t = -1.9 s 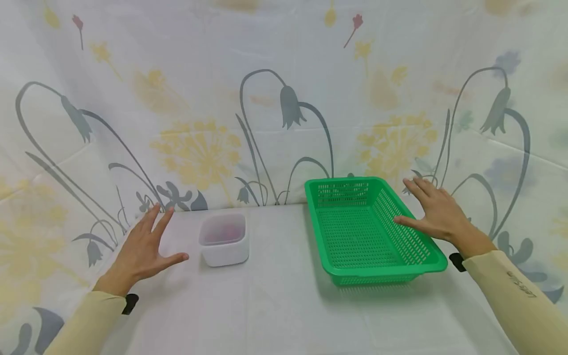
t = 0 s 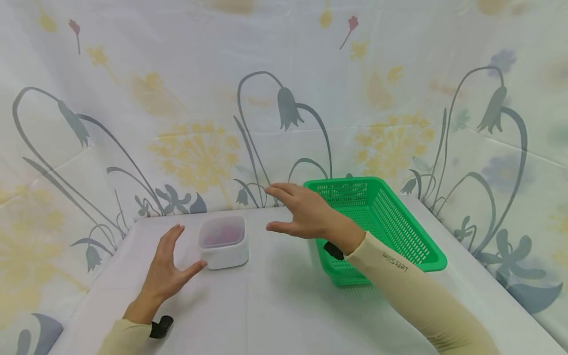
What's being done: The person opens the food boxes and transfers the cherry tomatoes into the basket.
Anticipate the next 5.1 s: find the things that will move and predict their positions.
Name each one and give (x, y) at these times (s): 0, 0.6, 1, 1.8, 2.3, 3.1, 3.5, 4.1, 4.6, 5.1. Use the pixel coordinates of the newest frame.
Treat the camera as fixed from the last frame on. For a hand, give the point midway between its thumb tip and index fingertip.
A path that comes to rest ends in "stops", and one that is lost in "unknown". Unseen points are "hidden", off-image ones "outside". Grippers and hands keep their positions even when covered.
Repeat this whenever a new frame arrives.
white plastic food box: (224, 250) (224, 250) (224, 250) (224, 250) (221, 256) (221, 258) (221, 258) (220, 262) stops
left hand: (197, 245) (195, 245) (200, 243) (205, 244) (210, 247) stops
right hand: (269, 209) (238, 218) (230, 221) (221, 239) (222, 243) (225, 247) (219, 247) (208, 249) stops

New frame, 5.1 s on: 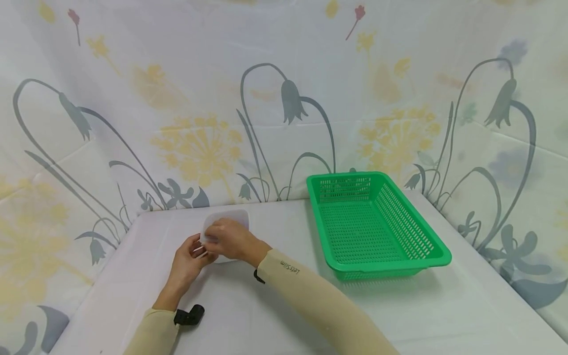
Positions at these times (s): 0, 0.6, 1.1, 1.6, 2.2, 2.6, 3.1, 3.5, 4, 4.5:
right hand: (210, 241) (209, 240) (225, 240) (239, 237) (239, 237) (239, 236) (240, 235) stops

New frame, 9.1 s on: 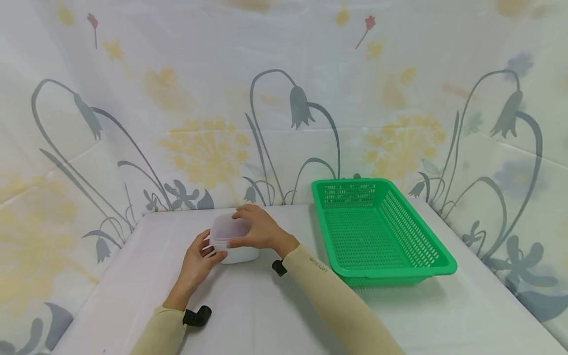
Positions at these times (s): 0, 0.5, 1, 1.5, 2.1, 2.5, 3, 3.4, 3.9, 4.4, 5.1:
translucent plastic lid: (231, 227) (225, 223) (226, 221) (228, 216) (231, 209) (233, 207) (235, 208) (240, 212) (262, 206) (274, 213) (284, 223)
right hand: (233, 231) (228, 240) (226, 237) (227, 224) (229, 205) (233, 202) (240, 196) (246, 193) (261, 188) (269, 193) (278, 204)

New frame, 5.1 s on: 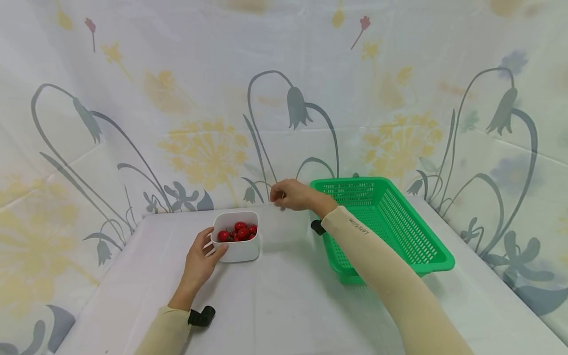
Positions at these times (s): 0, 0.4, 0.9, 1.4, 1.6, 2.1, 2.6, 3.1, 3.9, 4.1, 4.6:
translucent plastic lid: (283, 223) (286, 229) (286, 233) (287, 236) (288, 235) (288, 239) (288, 244) stops
right hand: (277, 203) (277, 211) (277, 216) (279, 216) (277, 214) (276, 218) (277, 216) (273, 209) (265, 207) (258, 210) (246, 216)

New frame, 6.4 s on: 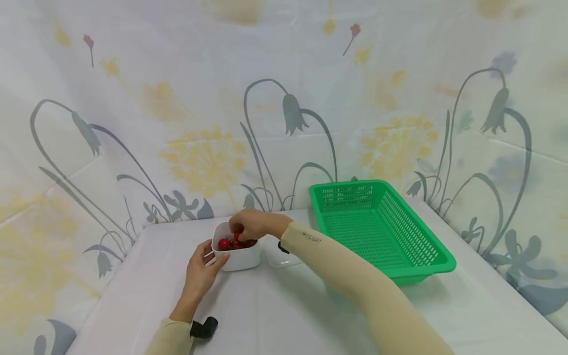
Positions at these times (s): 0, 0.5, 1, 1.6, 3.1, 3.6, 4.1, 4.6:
red cherry tomato: (238, 232) (258, 213) (316, 195) (339, 210) (344, 228) stops
right hand: (240, 236) (259, 216) (314, 199) (338, 212) (332, 209) (304, 201) (269, 210) (241, 230)

